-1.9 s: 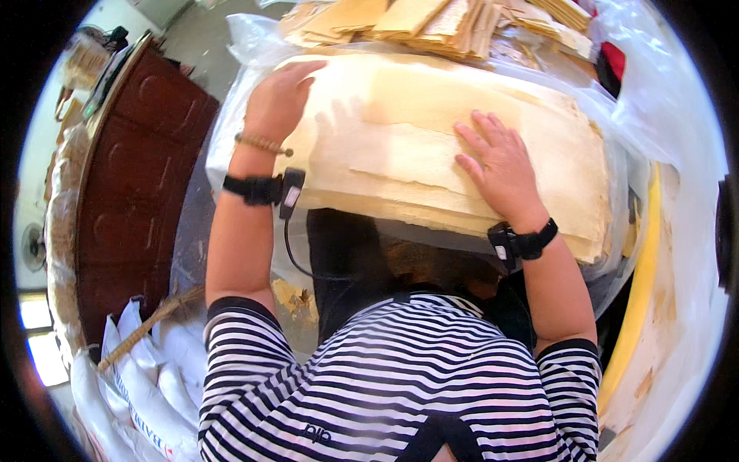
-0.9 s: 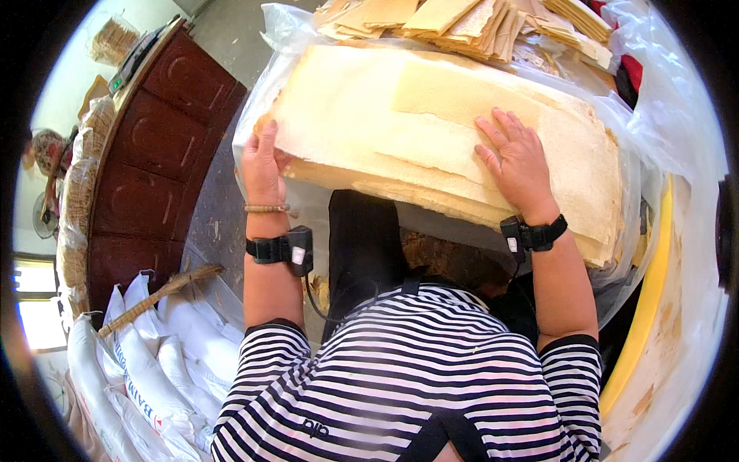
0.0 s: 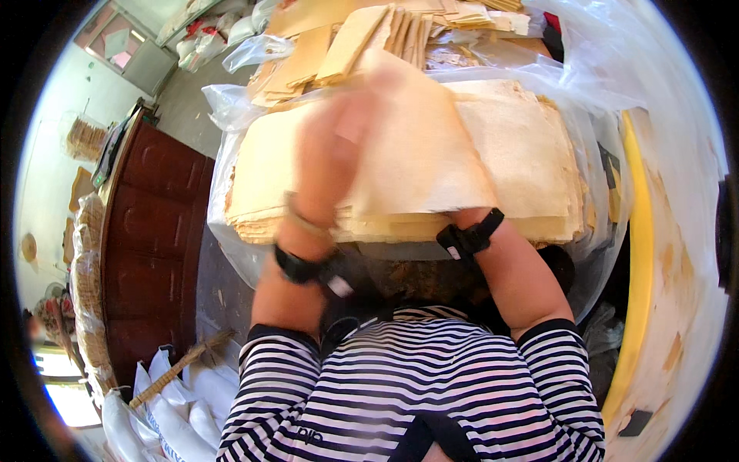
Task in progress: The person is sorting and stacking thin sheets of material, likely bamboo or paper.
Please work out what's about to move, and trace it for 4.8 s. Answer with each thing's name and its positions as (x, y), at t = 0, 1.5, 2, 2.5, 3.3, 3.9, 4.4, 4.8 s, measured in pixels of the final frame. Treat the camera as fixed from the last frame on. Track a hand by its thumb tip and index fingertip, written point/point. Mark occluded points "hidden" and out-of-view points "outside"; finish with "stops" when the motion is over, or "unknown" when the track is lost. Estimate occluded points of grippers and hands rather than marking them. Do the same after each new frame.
thin pale yellow sheet: (418, 144) (414, 157) (427, 165) (409, 185) (358, 154) (348, 158) (362, 183) (351, 183)
left hand: (407, 129)/(415, 100) (368, 156)/(341, 128) (352, 167)/(341, 118) (426, 232)/(441, 206) (339, 178)/(349, 173) (351, 210)/(360, 187) (304, 187)/(311, 184) (317, 175)/(308, 182)
right hand: (408, 159)/(405, 134) (487, 154)/(490, 131) (510, 240)/(492, 253) (463, 283)/(447, 273) (395, 198)/(389, 155) (428, 183)/(408, 149) (438, 166)/(443, 169) (378, 190)/(373, 149)

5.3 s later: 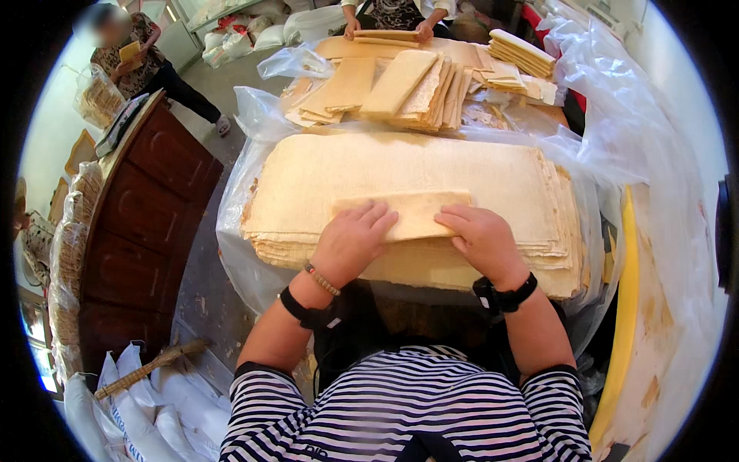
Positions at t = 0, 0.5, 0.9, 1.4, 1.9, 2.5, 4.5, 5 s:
thin pale yellow sheet: (404, 215) (409, 28) (405, 79) stops
thin pale yellow sheet: (398, 173) (398, 173) (398, 173) (459, 200) (459, 193) (463, 195) (367, 181) (371, 178)
left hand: (385, 239)/(395, 205) (385, 63)/(386, 51) (455, 130)/(450, 120) (519, 236)/(516, 229) (521, 229)/(519, 220) (527, 206)/(514, 204) (515, 212)/(505, 184) (502, 197)/(501, 187)
right hand: (452, 234)/(441, 211) (511, 241)/(513, 235) (557, 272)/(549, 264) (571, 289)/(566, 270) (570, 226)/(554, 220) (535, 229)/(536, 219) (491, 203)/(494, 200) (488, 203)/(492, 203)

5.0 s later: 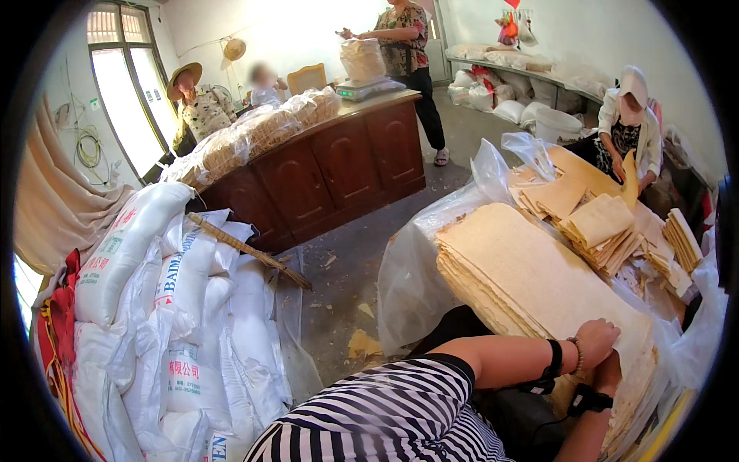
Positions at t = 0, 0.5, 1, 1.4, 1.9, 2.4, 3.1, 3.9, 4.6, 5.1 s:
thin pale yellow sheet: (537, 271) (529, 263) (554, 274) (587, 299) (582, 267) (569, 245) (535, 266) (531, 254) (534, 258) (527, 275)
left hand: (606, 345)/(610, 337) (618, 304)/(613, 306) (615, 282)/(607, 282) (619, 260)/(607, 260) (599, 205)/(594, 213) (597, 173)/(598, 171) (550, 338)/(558, 326) (565, 328)/(576, 319) (552, 337)/(561, 324) (461, 252)/(461, 242)
right hand: (592, 350)/(594, 353) (608, 334)/(620, 321) (601, 330)/(619, 324) (599, 329)/(621, 322) (601, 328)/(622, 319) (589, 333)/(613, 320) (611, 283)/(598, 291) (598, 293)/(590, 294) (627, 288)/(612, 291) (616, 359)/(607, 359)

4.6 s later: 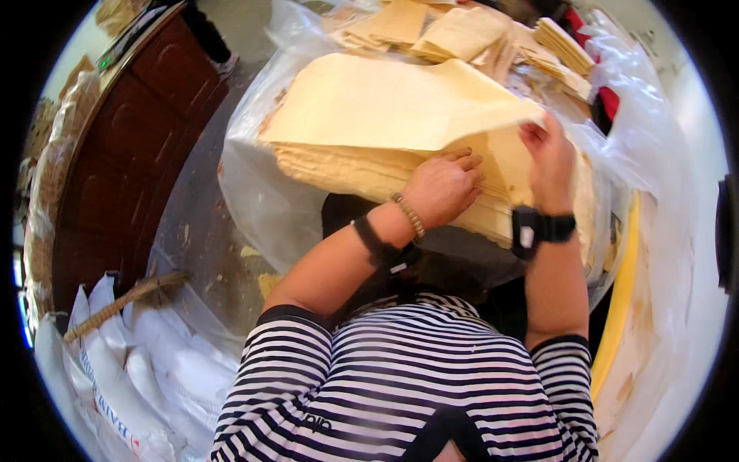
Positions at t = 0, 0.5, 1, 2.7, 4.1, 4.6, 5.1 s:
thin pale yellow sheet: (398, 104) (410, 129) (440, 130) (701, 212) (468, 169) (472, 148) (456, 158)
left hand: (471, 184)/(473, 165) (300, 145)/(293, 132) (339, 138)/(347, 116) (418, 123)/(420, 101) (305, 132)/(318, 129) (303, 133)/(302, 121) (277, 139)/(273, 133)
right hand: (544, 107)/(521, 112) (560, 184)/(545, 185) (362, 137)/(370, 112) unknown

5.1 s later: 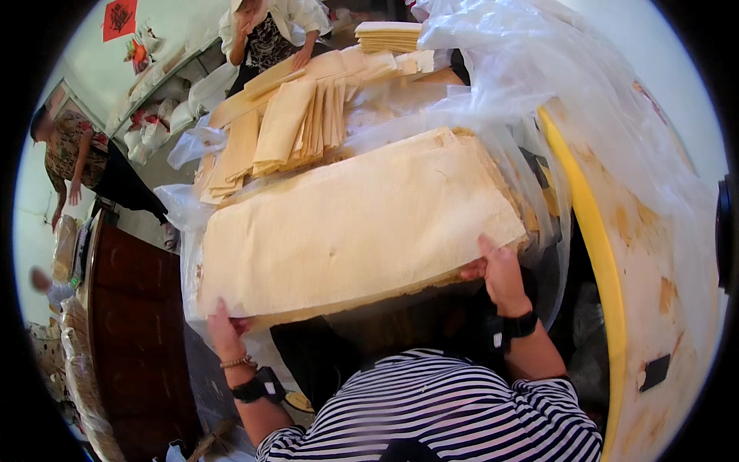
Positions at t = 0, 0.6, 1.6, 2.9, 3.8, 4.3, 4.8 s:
thin pale yellow sheet: (352, 225) (396, 218) (396, 218) (396, 218) (351, 167) (336, 208) (329, 202)
torn narrow sheet scrap: hidden hidden hidden (334, 209) (312, 219) hidden hidden
left hand: (214, 301)/(212, 295) (356, 104)/(348, 89) (368, 100)/(366, 96) (304, 246)/(303, 229) (295, 210)/(302, 196) (273, 226)/(271, 215) (260, 223)/(256, 210)
right hand: (484, 230)/(467, 234) (472, 286)/(440, 283) (469, 293)/(441, 283) (524, 221)/(513, 224) (332, 185)/(334, 179) (341, 179)/(357, 172) (351, 193)/(381, 194)

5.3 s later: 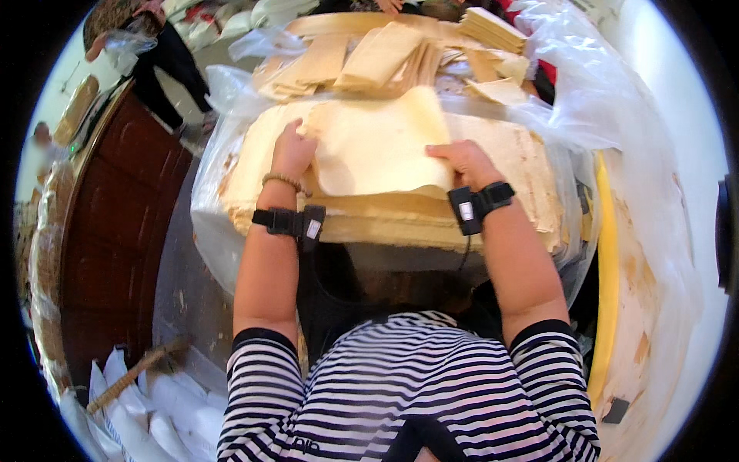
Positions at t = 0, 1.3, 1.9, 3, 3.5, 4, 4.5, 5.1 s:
thin pale yellow sheet: (379, 144) (429, 208) (435, 172) (443, 162) (439, 182) (448, 192) (448, 207) (329, 8)
left hand: (306, 136)/(297, 121) (360, 227)/(398, 197) (414, 181)/(410, 145) (423, 194)/(443, 179) (407, 163)/(401, 168) (463, 207)/(468, 169) (454, 212)/(461, 185) (314, 34)/(318, 18)
right hand: (428, 142)/(428, 150) (496, 260)/(488, 242) (499, 182)/(503, 188) (509, 211)/(503, 193) (514, 172)/(516, 182) (496, 179)/(503, 163) (496, 195)/(496, 171) (553, 207)/(551, 194)

